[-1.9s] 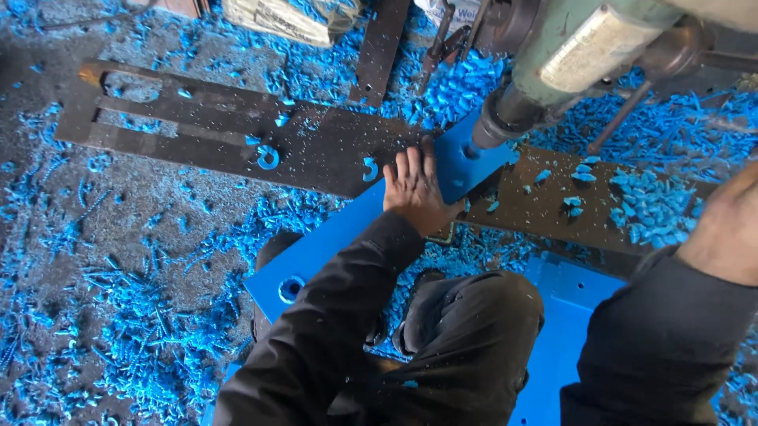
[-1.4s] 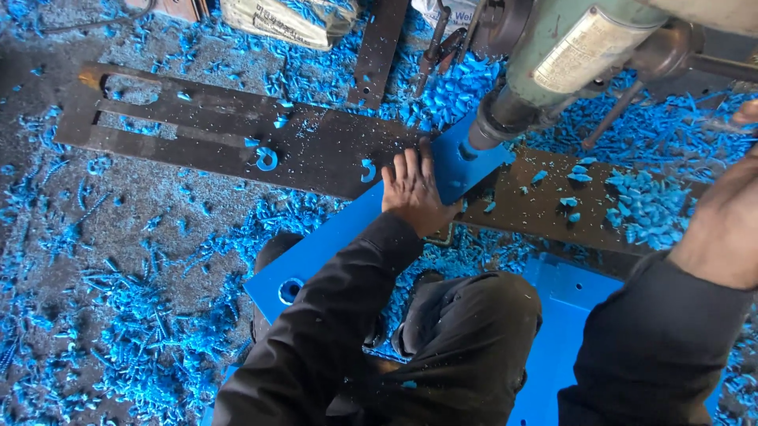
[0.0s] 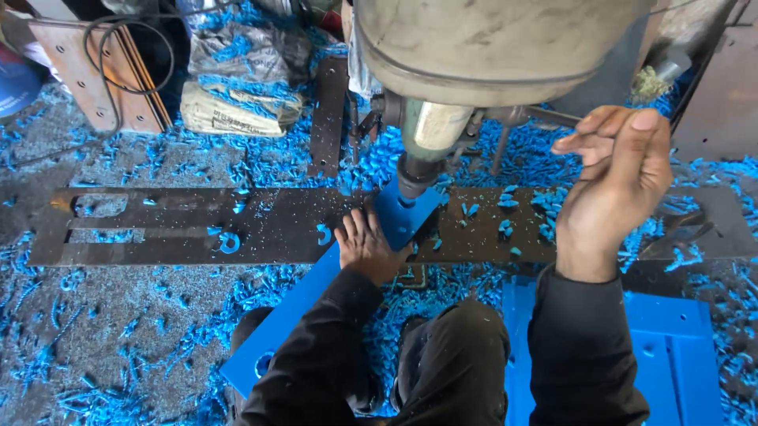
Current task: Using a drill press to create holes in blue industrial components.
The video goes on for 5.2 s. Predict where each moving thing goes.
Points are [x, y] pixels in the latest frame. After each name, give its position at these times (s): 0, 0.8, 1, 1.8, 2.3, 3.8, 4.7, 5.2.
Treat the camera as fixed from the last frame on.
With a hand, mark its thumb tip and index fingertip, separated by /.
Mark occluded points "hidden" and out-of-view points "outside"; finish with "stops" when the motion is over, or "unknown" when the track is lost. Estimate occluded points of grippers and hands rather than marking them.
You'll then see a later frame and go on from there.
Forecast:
right hand: [649, 120]/[608, 134] [643, 122]/[599, 138] [642, 121]/[599, 138] [642, 132]/[596, 147] [636, 140]/[594, 157] [627, 157]/[587, 172] [625, 166]/[588, 187] [635, 170]/[594, 188]

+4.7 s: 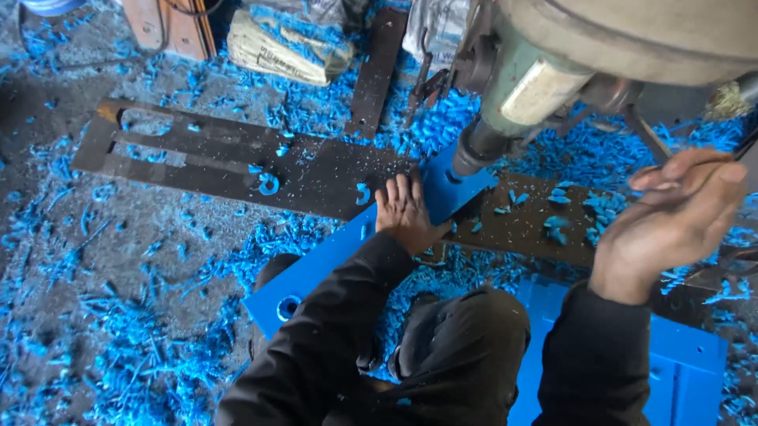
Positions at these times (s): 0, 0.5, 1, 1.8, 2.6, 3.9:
blue plastic plate with countersunk holes: [359, 237] [361, 239] [359, 237] [374, 237] outside hidden
left hand: [450, 229]/[409, 166] [449, 227]/[410, 167] [448, 229]/[407, 169] [412, 265]/[379, 202] outside [448, 358]/[444, 356]

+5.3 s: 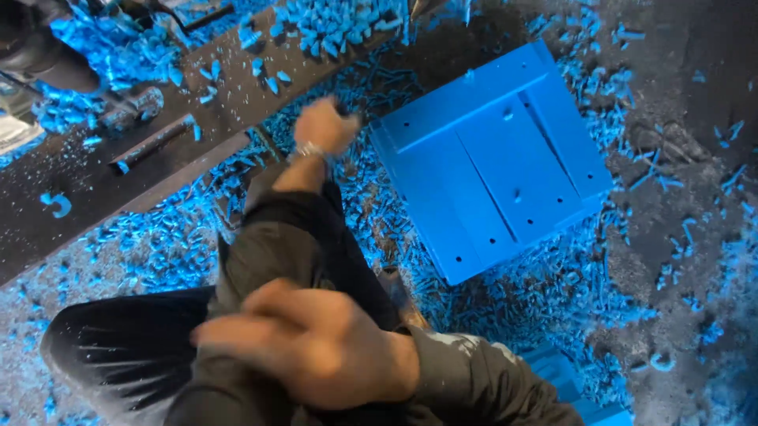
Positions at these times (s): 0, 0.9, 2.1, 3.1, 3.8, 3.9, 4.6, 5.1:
left hand: [355, 133]/[345, 128] [467, 210]/[452, 189] [438, 264]/[446, 265] [448, 340]/[461, 346] [539, 324]/[550, 307] [529, 339]/[547, 323] [511, 379]/[533, 362] unknown
right hand: [247, 372]/[203, 351] [376, 147]/[389, 141] [287, 362]/[279, 350] outside [340, 232]/[338, 234] [351, 159]/[347, 156] [458, 106]/[463, 114] [418, 131]/[430, 127]

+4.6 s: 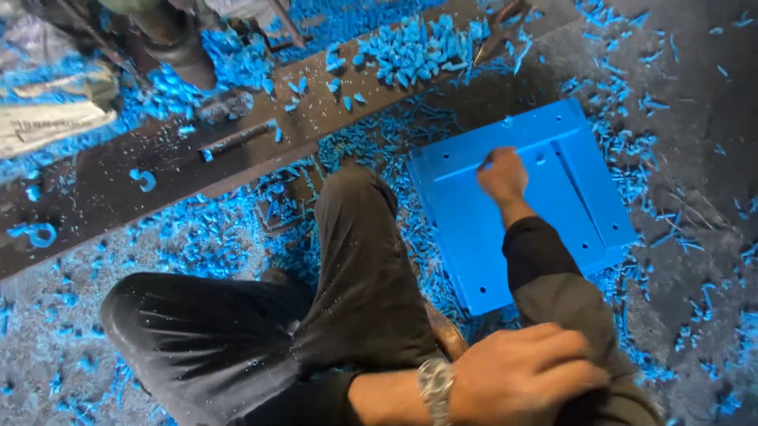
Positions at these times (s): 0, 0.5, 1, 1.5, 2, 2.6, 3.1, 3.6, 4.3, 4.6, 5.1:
blue plastic plate with two holes: [502, 137] [502, 137] [502, 137] [508, 140] [499, 185] [499, 202] [473, 179] [225, 318] [55, 323] [58, 314] [51, 280]
right hand: [501, 150]/[503, 157] [456, 168]/[467, 165] [434, 192]/[451, 164] [440, 191]/[454, 169] [473, 189]/[502, 197] [519, 210]/[490, 207] [444, 300]/[468, 238] [322, 295]/[329, 291] [276, 272]/[272, 271] outside outside

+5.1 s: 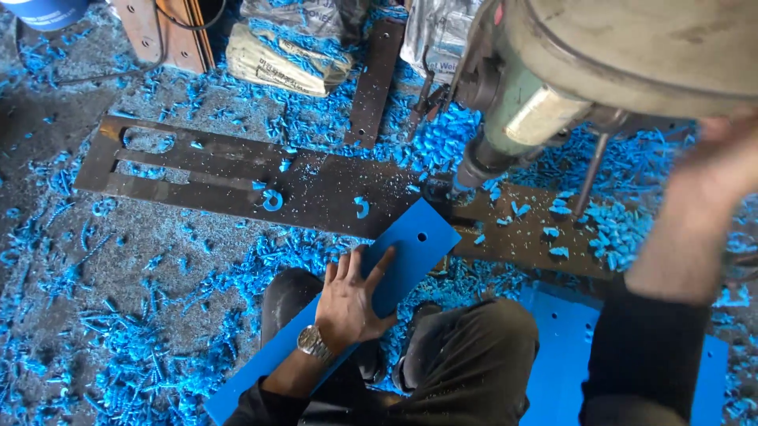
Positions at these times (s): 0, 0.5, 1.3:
blue plastic plate with two holes: [335, 310] [342, 305] [386, 256]
left hand: [394, 320]/[392, 242] [397, 316]/[397, 240] [441, 258]/[428, 196]
right hand: outside/[740, 105] [729, 115]/[699, 132] [605, 203]/[575, 219]

